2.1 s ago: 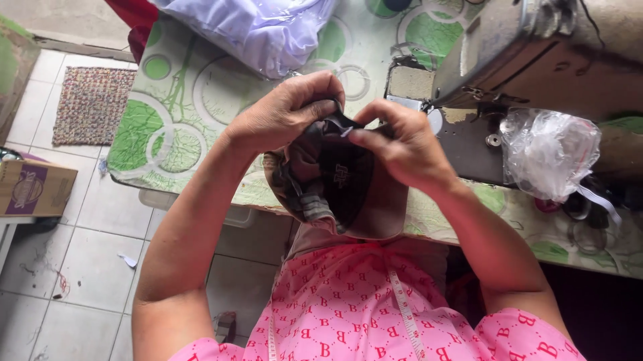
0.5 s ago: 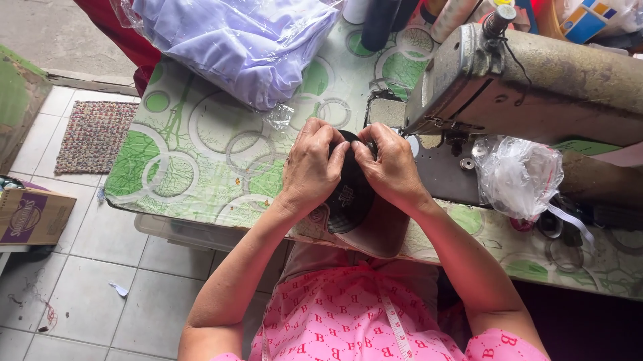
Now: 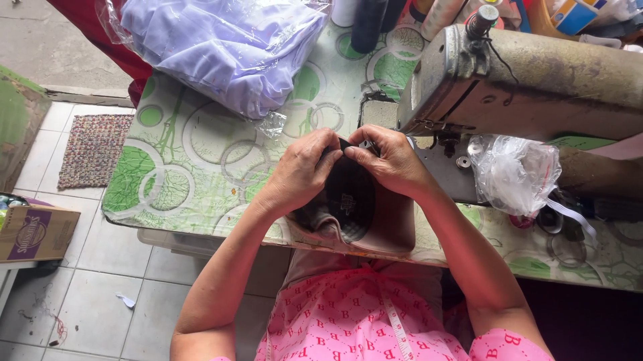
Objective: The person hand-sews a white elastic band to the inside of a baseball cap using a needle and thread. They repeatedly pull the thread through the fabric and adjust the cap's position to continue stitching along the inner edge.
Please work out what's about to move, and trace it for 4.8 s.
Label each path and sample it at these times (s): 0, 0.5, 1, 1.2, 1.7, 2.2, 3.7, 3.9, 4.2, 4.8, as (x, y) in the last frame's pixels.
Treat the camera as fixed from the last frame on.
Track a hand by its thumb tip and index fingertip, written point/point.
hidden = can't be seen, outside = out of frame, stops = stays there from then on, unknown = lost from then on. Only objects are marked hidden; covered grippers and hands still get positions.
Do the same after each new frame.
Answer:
black thread snips: (369, 146) (381, 147) (344, 166) (343, 166) (345, 166) (342, 168) (352, 171) (350, 168) (350, 167) (347, 146)
left hand: (342, 153)/(338, 155) (338, 157)/(337, 159) (324, 159)/(325, 162) (325, 160)/(326, 160) (324, 162)/(326, 163) (327, 164)/(328, 164) stops
right hand: (349, 151)/(350, 149) (361, 151)/(371, 138) (341, 170)/(339, 166) (341, 169)/(339, 167) (343, 168)/(341, 166) (342, 172)/(345, 166) (354, 178)/(355, 167) (352, 174)/(353, 165) stops

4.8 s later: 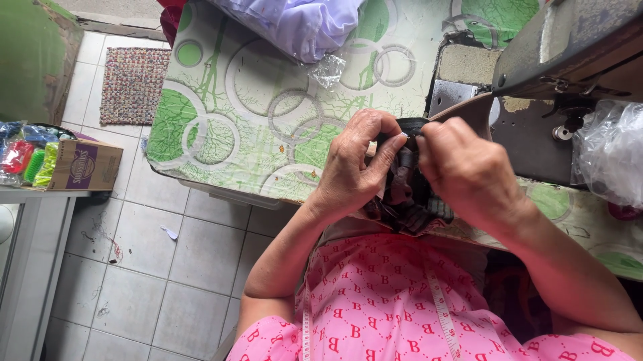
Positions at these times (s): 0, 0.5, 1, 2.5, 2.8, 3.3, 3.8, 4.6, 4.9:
brown baseball cap: (414, 172) (409, 150) (418, 180) (417, 171) (420, 166) (422, 164) (422, 161) (420, 155) (430, 153)
black thread snips: (425, 111) (426, 86) (438, 105) (473, 109) (438, 113) (434, 109) (427, 108) (465, 82) (488, 84)
white elastic band: hidden hidden hidden hidden hidden hidden hidden (414, 106) (431, 94)
left hand: (403, 137)/(400, 138) (392, 100)/(389, 101) (376, 126)/(380, 130) (414, 101)/(413, 108) (416, 102)/(415, 104) (416, 103)/(415, 103) (419, 102)/(419, 105) (411, 106)/(407, 111) (392, 124)/(360, 102)
right hand: (421, 142)/(422, 134) (406, 106)/(425, 101) (416, 119)/(443, 125) (454, 109)/(458, 94) (430, 119)/(428, 115) (426, 114)/(427, 105) (427, 116)/(428, 111) (426, 98)/(440, 79) (445, 94)/(458, 80)

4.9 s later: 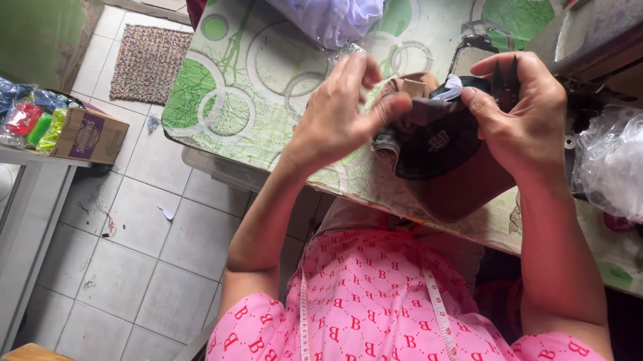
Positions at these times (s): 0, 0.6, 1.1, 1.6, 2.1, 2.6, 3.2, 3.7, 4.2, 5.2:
brown baseball cap: (442, 145) (432, 145) (400, 173) (403, 180) (403, 165) (393, 185) (388, 181) (397, 152) (405, 132) (412, 175)
black thread snips: (505, 82) (530, 148) (486, 163) (447, 176) hidden hidden hidden hidden hidden (460, 110)
white elastic band: (449, 88) (480, 134) hidden hidden hidden hidden hidden hidden hidden hidden
left hand: (411, 109)/(380, 88) (357, 113)/(366, 98) (337, 135)/(357, 124) (356, 180)/(357, 152) (320, 125)/(306, 143) (352, 202)/(339, 153) (359, 144)/(357, 151) (288, 145)/(279, 151) (309, 146)/(321, 129) (387, 113)/(408, 104)
right hand: (463, 89)/(477, 76) (517, 139)/(514, 123) (453, 176)/(452, 176) (440, 183)/(439, 164) (456, 183)/(455, 190) (434, 174)/(436, 174) (414, 256)/(425, 198) (480, 205)/(470, 214) (485, 168)/(489, 170) (429, 131)/(432, 117)

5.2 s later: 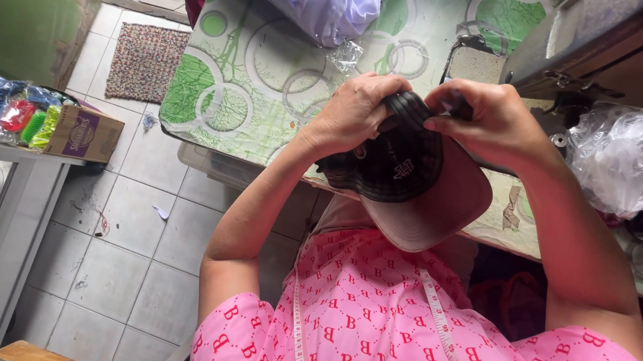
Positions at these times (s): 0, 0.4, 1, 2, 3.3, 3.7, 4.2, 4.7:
black thread snips: (457, 106) (466, 101) (459, 110) (462, 107) (429, 120) (426, 122) (426, 121) (443, 117)
left hand: (386, 108)/(406, 100) (403, 101)/(406, 101) (407, 111)/(418, 74) (413, 129)/(415, 113) (415, 117)/(427, 109) (414, 119)/(427, 113) (417, 121)/(430, 112) (413, 124)/(419, 106)
right hand: (427, 127)/(430, 113) (433, 116)/(437, 107) (432, 119)/(435, 121) (433, 114)/(435, 111) (430, 130)/(434, 119) (437, 130)/(438, 126) (433, 128)/(440, 125) (434, 125)/(442, 112)

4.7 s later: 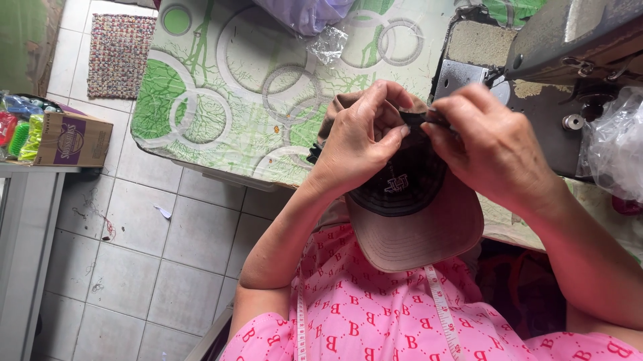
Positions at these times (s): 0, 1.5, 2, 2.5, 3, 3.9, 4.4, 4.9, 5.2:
brown baseball cap: (402, 180) (383, 174) (386, 175) (386, 174) (385, 174) (401, 174) stops
black thread snips: (436, 118) (468, 102) (429, 120) (427, 118) (445, 119) (431, 122) (424, 123) (417, 124) (438, 108)
white elastic band: hidden hidden hidden hidden hidden hidden (406, 124) (405, 115) (405, 109)
left hand: (404, 129)/(408, 111) (409, 113)/(425, 114) (407, 115)/(426, 113) (411, 119)/(428, 111) (407, 123)/(416, 104) (406, 122)/(412, 115) (401, 124)/(401, 117) (391, 132)/(399, 131) (391, 138)/(397, 133)
right hand: (427, 128)/(435, 112) (461, 111)/(463, 106) (430, 130)/(443, 133) (432, 127)/(435, 122) (437, 122)/(444, 117) (439, 125)/(445, 115) (430, 129)/(429, 119) (424, 126)/(433, 134) (431, 118)/(436, 111)

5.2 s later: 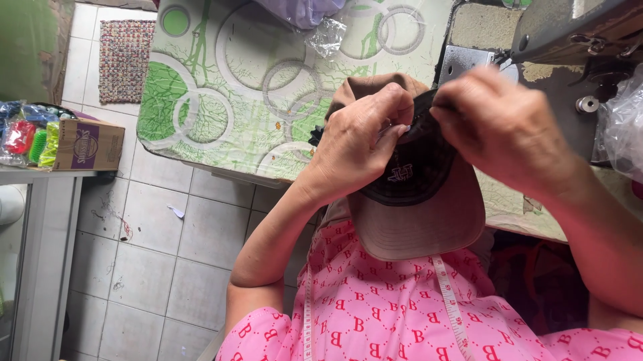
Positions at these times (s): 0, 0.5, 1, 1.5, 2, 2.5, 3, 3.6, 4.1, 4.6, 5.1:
brown baseball cap: (407, 168) (394, 146) (400, 153) (398, 155) (404, 153) (402, 144) (400, 140) (403, 138) (404, 138) (404, 143) (402, 144)
black thread snips: (443, 98) (489, 61) (476, 122) (473, 137) (502, 124) (464, 120) (443, 125) (444, 125) (441, 125) (476, 118) (477, 133)
white elastic band: (407, 101) (404, 88) hidden hidden hidden (432, 115) (428, 118) (432, 119) (433, 123) (428, 130) (418, 124)
left hand: (395, 131)/(400, 125) (381, 94)/(414, 65) (424, 111)/(403, 112) (434, 135)/(429, 138) (435, 124)/(430, 126) (433, 120)/(428, 122) (427, 123)/(424, 126) (433, 127)/(432, 127) (430, 128)/(430, 130) (416, 133)/(414, 142) (430, 127)/(417, 125)
right hand: (436, 109)/(441, 101) (460, 65)/(475, 60) (456, 112)/(468, 115) (450, 154)/(461, 123) (491, 123)/(506, 105) (454, 128)/(458, 117) (451, 129)/(458, 137) (445, 134)/(449, 125) (445, 133)/(449, 128) (452, 120)/(461, 122) (451, 123)/(461, 134)

